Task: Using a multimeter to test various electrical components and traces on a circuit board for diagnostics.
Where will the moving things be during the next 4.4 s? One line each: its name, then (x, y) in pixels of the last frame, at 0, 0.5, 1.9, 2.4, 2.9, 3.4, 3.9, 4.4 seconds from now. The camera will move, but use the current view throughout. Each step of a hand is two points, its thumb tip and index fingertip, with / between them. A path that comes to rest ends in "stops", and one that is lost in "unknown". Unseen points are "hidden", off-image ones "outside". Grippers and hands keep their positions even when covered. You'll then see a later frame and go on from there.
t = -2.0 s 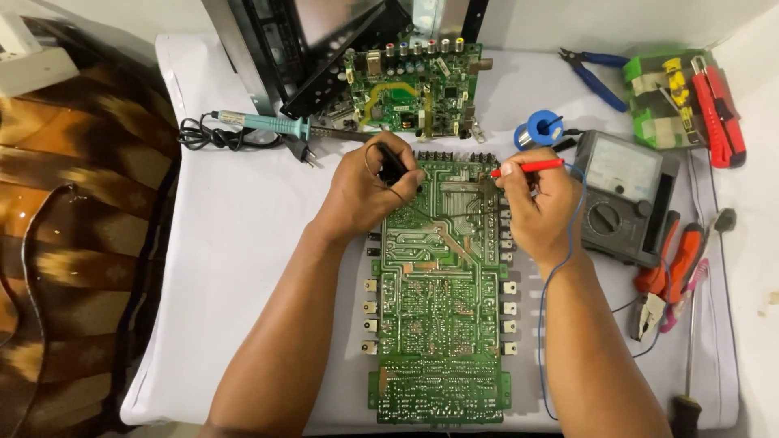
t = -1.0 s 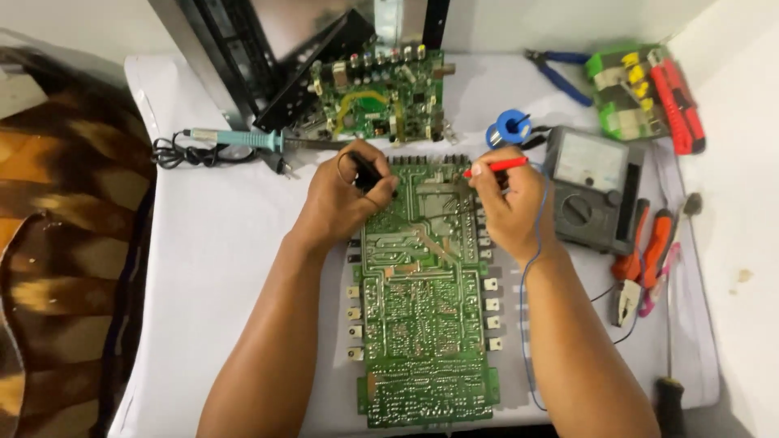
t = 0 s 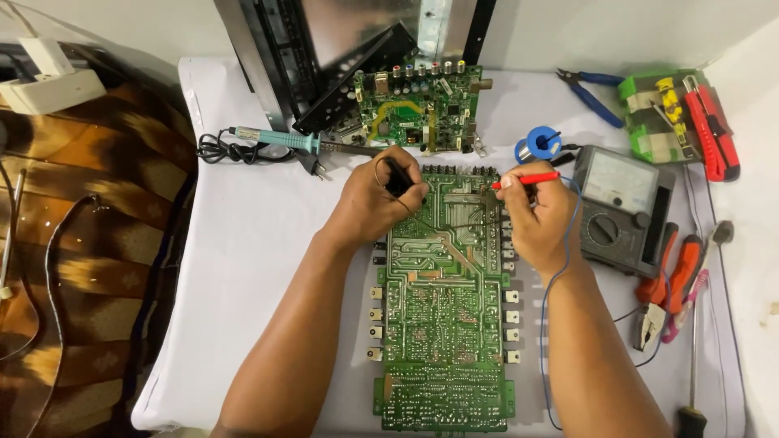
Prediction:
black multimeter probe: (399, 174) (399, 174) (380, 161) (358, 148) (370, 150) (373, 149) (372, 151) (382, 158)
left hand: (425, 188)/(418, 179) (426, 188)/(417, 179) (414, 173)/(405, 167) (381, 146)/(371, 147) (390, 151)/(380, 148) (392, 152)/(383, 150) (392, 155)/(383, 151) (401, 162)/(388, 152)

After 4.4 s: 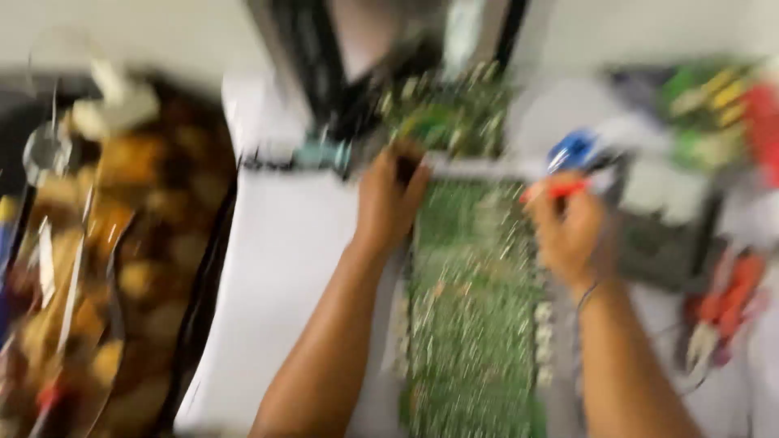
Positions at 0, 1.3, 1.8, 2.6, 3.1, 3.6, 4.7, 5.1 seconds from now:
red multimeter probe: (557, 191) (554, 191) (562, 190) (573, 187) (557, 187) (559, 189) (565, 191) (562, 196)
black multimeter probe: (407, 164) (403, 154) (411, 153) (422, 153) (402, 157) stops
left hand: (425, 168)/(412, 158) (427, 162)/(419, 146) (426, 156)/(421, 152) (439, 161)/(436, 156) (430, 165)/(428, 157) stops
right hand: (542, 185)/(541, 196) (536, 182)/(532, 193) (498, 163)/(513, 171) (556, 187)/(559, 193) (538, 192)/(538, 195) (538, 185)/(537, 195) (546, 187)/(544, 195) (541, 191)/(538, 200)

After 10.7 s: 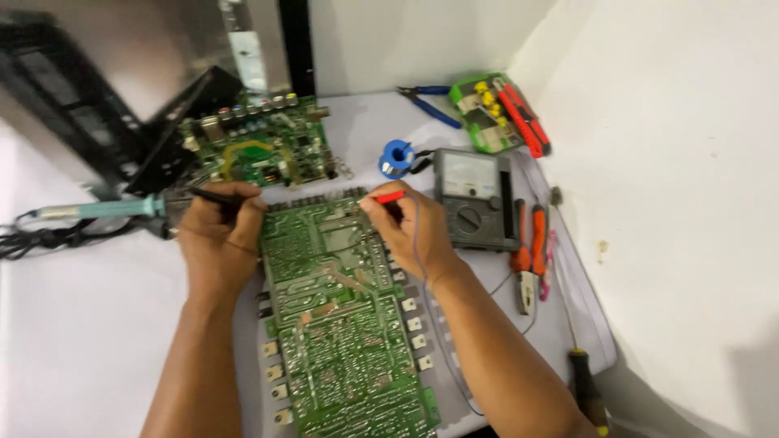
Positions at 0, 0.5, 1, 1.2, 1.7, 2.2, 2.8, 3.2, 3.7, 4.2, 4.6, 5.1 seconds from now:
red multimeter probe: (385, 198) (393, 193) (393, 195) (395, 193) (393, 194) (395, 195) (395, 194) (394, 192) (393, 194) (377, 199) (383, 199) (403, 193)
black multimeter probe: (220, 198) (247, 204) (275, 212) (267, 215) (266, 209) (269, 212) stops
left hand: (254, 196)/(252, 191) (286, 205)/(278, 195) (306, 218)/(299, 217) (306, 225)/(300, 226) (301, 221)/(294, 220) (302, 228)/(294, 219) (300, 228)/(295, 219) (299, 230)/(295, 220) (301, 231)/(295, 218) (301, 228)/(297, 217) (299, 229)/(292, 221) (303, 231)/(299, 221)
right hand: (366, 204)/(368, 203) (373, 197)/(373, 200) (374, 195)/(375, 201) (376, 195)/(378, 199) (374, 194)/(375, 199) (376, 192)/(377, 200) (376, 192)/(375, 199) (377, 192)/(376, 199) (374, 194)/(374, 201) (357, 203)/(361, 198) (366, 196)/(364, 190) (390, 185)/(386, 193)

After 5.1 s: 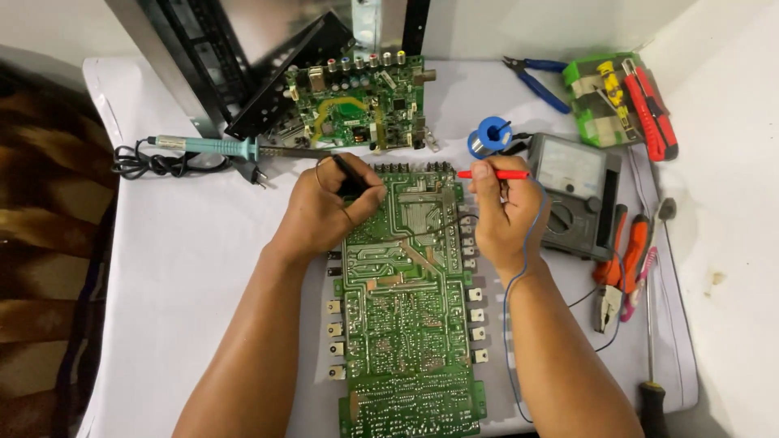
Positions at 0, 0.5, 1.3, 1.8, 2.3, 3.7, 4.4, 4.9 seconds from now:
red multimeter probe: (495, 174) (483, 176) stops
right hand: (483, 163)/(476, 171) (471, 165)/(464, 178) (466, 164)/(458, 180) (461, 166)/(458, 180) (464, 164)/(459, 181) (460, 172)/(457, 183) (455, 168)/(454, 179) (464, 163)/(459, 174)

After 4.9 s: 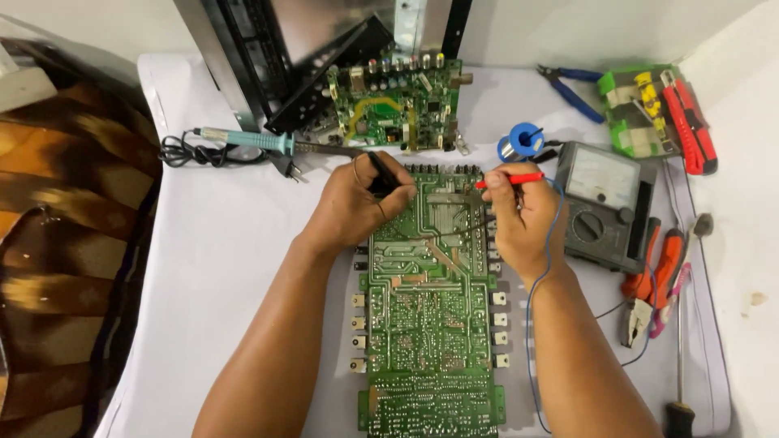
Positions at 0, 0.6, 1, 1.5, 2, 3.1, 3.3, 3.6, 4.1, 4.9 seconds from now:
red multimeter probe: (511, 180) (522, 175) (518, 174) (516, 172) (529, 174) (515, 183) (514, 184) (517, 181) (508, 177) (518, 181)
right hand: (496, 169)/(489, 180) (508, 166)/(505, 166) (507, 171)/(499, 172) (506, 167)/(496, 171) (518, 166)/(508, 175) (504, 172)/(495, 186) (504, 171)/(492, 186) (508, 168)/(496, 179) (499, 168)/(491, 172) (509, 169)/(499, 184)

